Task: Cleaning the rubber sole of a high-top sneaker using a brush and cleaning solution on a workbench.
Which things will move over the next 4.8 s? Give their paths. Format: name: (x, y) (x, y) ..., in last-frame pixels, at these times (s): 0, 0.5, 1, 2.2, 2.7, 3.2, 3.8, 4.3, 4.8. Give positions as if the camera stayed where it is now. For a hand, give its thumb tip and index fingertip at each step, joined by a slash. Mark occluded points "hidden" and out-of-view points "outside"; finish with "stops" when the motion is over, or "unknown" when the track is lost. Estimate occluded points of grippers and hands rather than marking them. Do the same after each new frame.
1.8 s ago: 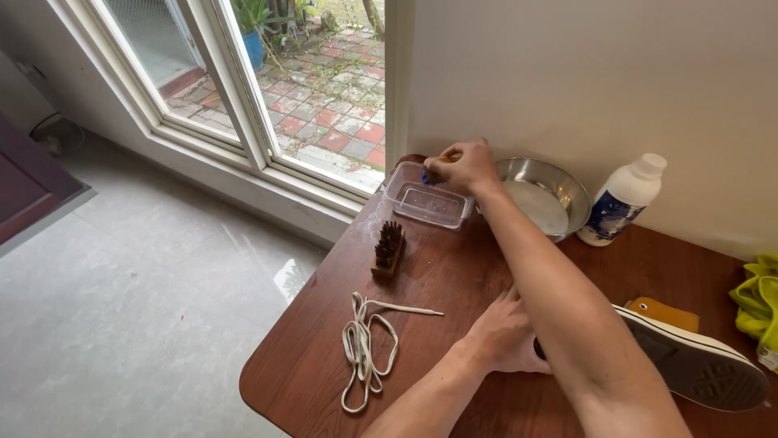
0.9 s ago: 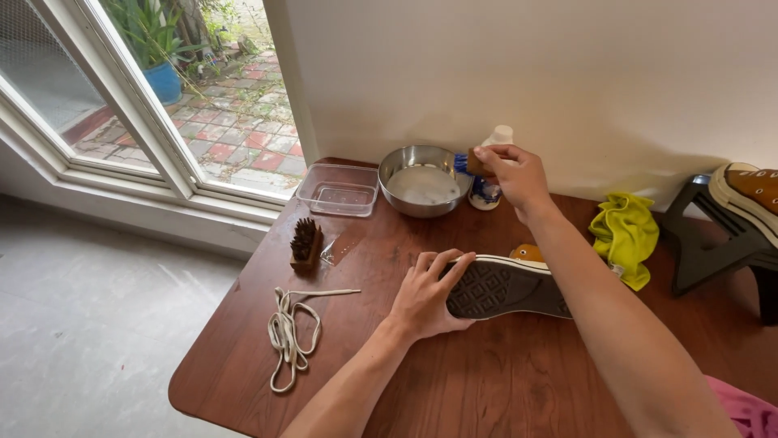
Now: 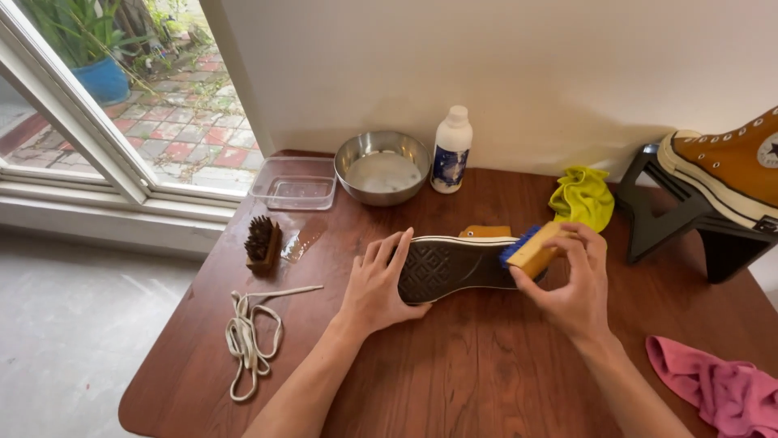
wooden brush with blue bristles: (534, 249) (525, 260) (523, 262) (518, 261) (553, 253) (541, 257) (531, 258) (550, 244) (533, 252)
left hand: (425, 301)/(412, 227) (428, 302)/(414, 230) (426, 303)/(415, 231) (428, 300)/(413, 236) (427, 305)/(414, 240) (431, 307)/(415, 244) stops
right hand: (509, 268)/(545, 237) (493, 290)/(521, 252) (497, 288)/(519, 248) (495, 288)/(512, 247) (518, 276)/(550, 240) (510, 280)/(539, 246) (505, 280)/(532, 244) (515, 261)/(541, 232) (505, 266)/(529, 240)

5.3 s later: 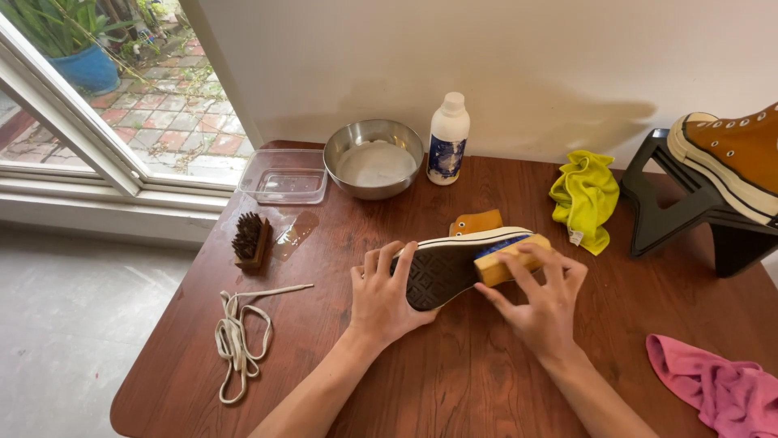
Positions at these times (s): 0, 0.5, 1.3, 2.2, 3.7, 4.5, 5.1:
wooden brush with blue bristles: (511, 259) (526, 254) (512, 262) (579, 218) (627, 195) (587, 154) (540, 249)
yellow-green cloth: (585, 197) (585, 197) (585, 197) (585, 197) (594, 214) (576, 210) (578, 212)
left hand: (436, 307)/(416, 245) (436, 306)/(416, 245) (431, 308)/(412, 241) (418, 310)/(401, 240) (426, 305)/(402, 241) (426, 307)/(402, 242) (418, 312)/(401, 241)
right hand: (485, 280)/(510, 252) (494, 279)/(518, 253) (482, 289)/(505, 258) (565, 237)/(592, 215) (624, 197)/(637, 184) (584, 153)/(600, 145) (531, 263)/(552, 231)

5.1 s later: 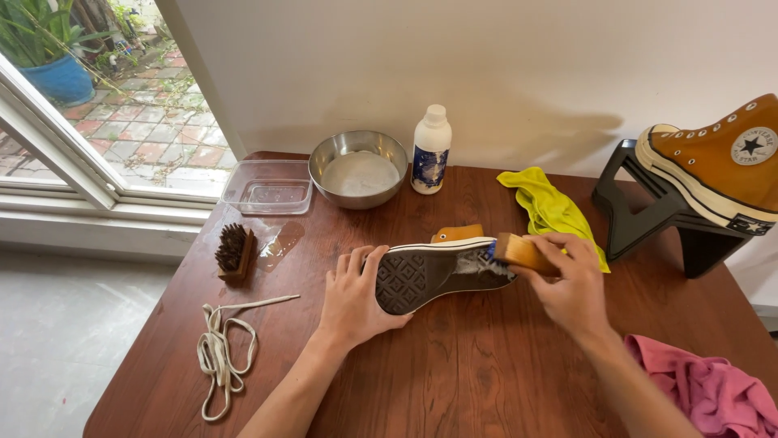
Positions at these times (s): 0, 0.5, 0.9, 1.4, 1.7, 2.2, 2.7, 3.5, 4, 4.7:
wooden brush with blue bristles: (520, 252) (504, 264) (491, 270) (483, 273) (520, 263) (511, 263) (517, 257) (497, 281) (497, 265) (507, 252)
right hand: (512, 266)/(531, 234) (492, 274)/(516, 252) (484, 273)/(505, 253) (476, 281)/(495, 257) (505, 272)/(531, 249) (503, 268)/(527, 243) (509, 265)/(529, 239) (492, 290)/(495, 269) (491, 280)/(500, 255) (500, 270)/(509, 244)

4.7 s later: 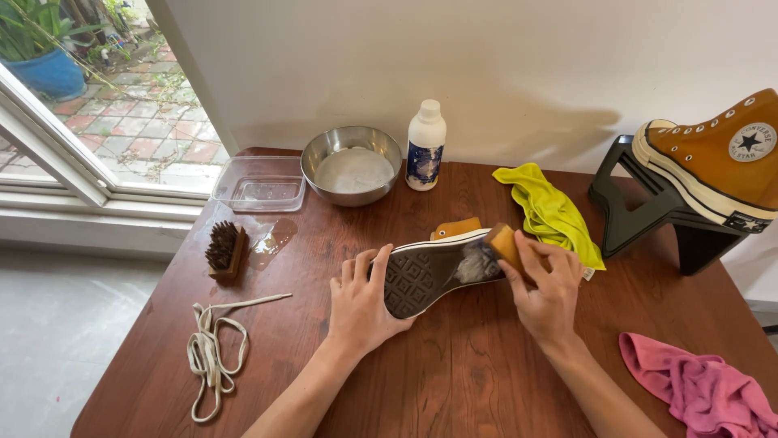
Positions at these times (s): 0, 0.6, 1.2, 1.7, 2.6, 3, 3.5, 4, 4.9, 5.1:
wooden brush with blue bristles: (504, 248) (483, 264) (525, 244) (541, 247) (508, 267) (521, 258) (509, 268) (529, 253) (498, 262) (528, 249)
right hand: (497, 267)/(507, 241) (481, 274)/(488, 254) (515, 257)/(530, 233) (529, 262)/(549, 231) (504, 282)/(521, 245) (508, 278)/(529, 242) (494, 282)/(510, 252) (514, 263)/(538, 238) (494, 268)/(511, 243) (515, 260)/(533, 235)

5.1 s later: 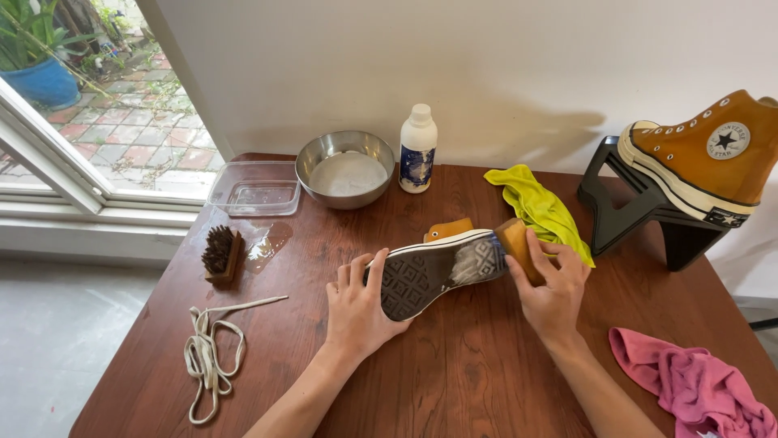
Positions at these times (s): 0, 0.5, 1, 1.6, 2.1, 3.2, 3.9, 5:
wooden brush with blue bristles: (519, 249) (503, 251) (522, 253) (489, 260) (487, 260) (523, 246) (526, 244) (502, 249)
right hand: (506, 261)/(523, 236) (493, 262)/(508, 239) (511, 261)/(526, 239) (482, 271)/(497, 247) (481, 269)/(491, 248) (519, 260)/(528, 233) (521, 260)/(537, 234) (500, 271)/(506, 246)

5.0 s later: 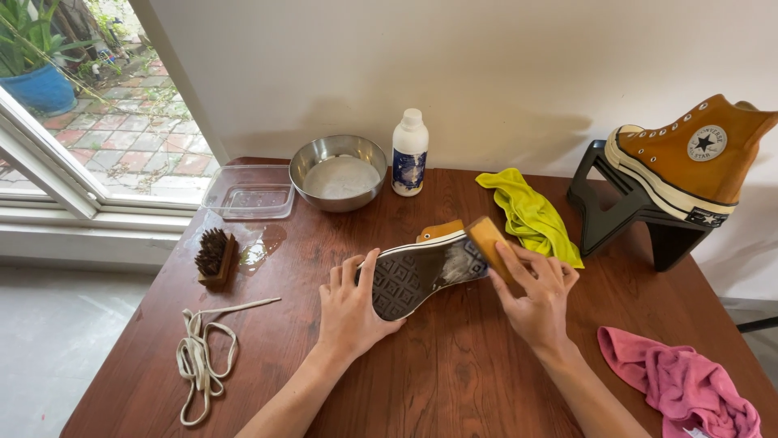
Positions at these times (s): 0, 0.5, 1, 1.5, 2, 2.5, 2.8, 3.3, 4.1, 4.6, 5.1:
wooden brush with blue bristles: (492, 249) (487, 250) (473, 253) (496, 247) (473, 261) (462, 270) (453, 289) (456, 289) (460, 285) (500, 253) (512, 248)
right hand: (490, 271)/(496, 246) (484, 272)/(488, 247) (476, 276)/(478, 251) (491, 270)/(499, 244) (471, 284)/(480, 255) (470, 296)/(467, 271) (471, 306)/(466, 275) (478, 304)/(466, 280) (482, 295)/(473, 272) (499, 272)/(516, 245) (507, 268)/(529, 245)

